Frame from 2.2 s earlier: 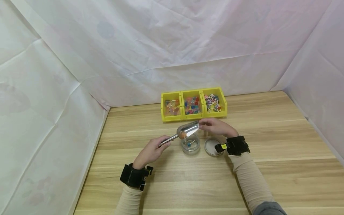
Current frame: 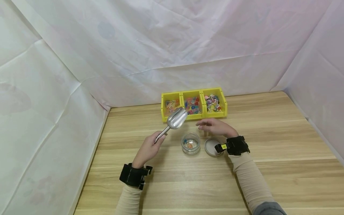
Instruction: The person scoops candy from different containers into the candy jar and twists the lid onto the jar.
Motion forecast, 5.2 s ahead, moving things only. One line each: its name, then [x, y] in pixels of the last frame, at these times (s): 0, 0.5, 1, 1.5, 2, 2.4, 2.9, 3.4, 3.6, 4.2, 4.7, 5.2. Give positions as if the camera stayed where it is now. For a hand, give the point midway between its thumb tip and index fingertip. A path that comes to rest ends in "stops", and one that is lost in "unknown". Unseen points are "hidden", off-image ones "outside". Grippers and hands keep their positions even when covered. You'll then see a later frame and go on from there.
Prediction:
metal scoop: [174, 122] [171, 121] [168, 120] [168, 117] [169, 116] [170, 113] stops
left hand: [166, 137] [164, 136] [163, 134] [164, 131] [165, 131] [168, 129] [169, 126] [169, 126] [169, 127] [170, 129] [173, 133] [176, 136]

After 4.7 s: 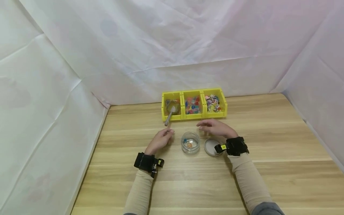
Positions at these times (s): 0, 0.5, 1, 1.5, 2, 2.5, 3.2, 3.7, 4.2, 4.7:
round beige jar lid: [214, 147] [214, 147] [214, 147] [213, 147] [211, 147] [211, 142] [211, 134] [212, 129] stops
left hand: [174, 133] [177, 135] [179, 137] [182, 138] [187, 141] [189, 142] stops
right hand: [199, 127] [203, 131] [206, 138] [207, 147] [208, 150] [210, 142] [210, 131] [210, 126] stops

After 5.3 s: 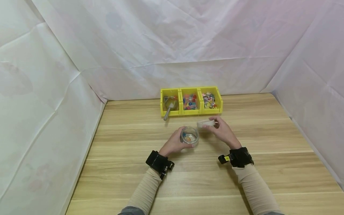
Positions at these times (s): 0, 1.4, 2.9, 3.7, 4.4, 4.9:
round beige jar lid: [206, 124] [197, 125] [191, 133] stops
right hand: [207, 123] [200, 124] [193, 134] stops

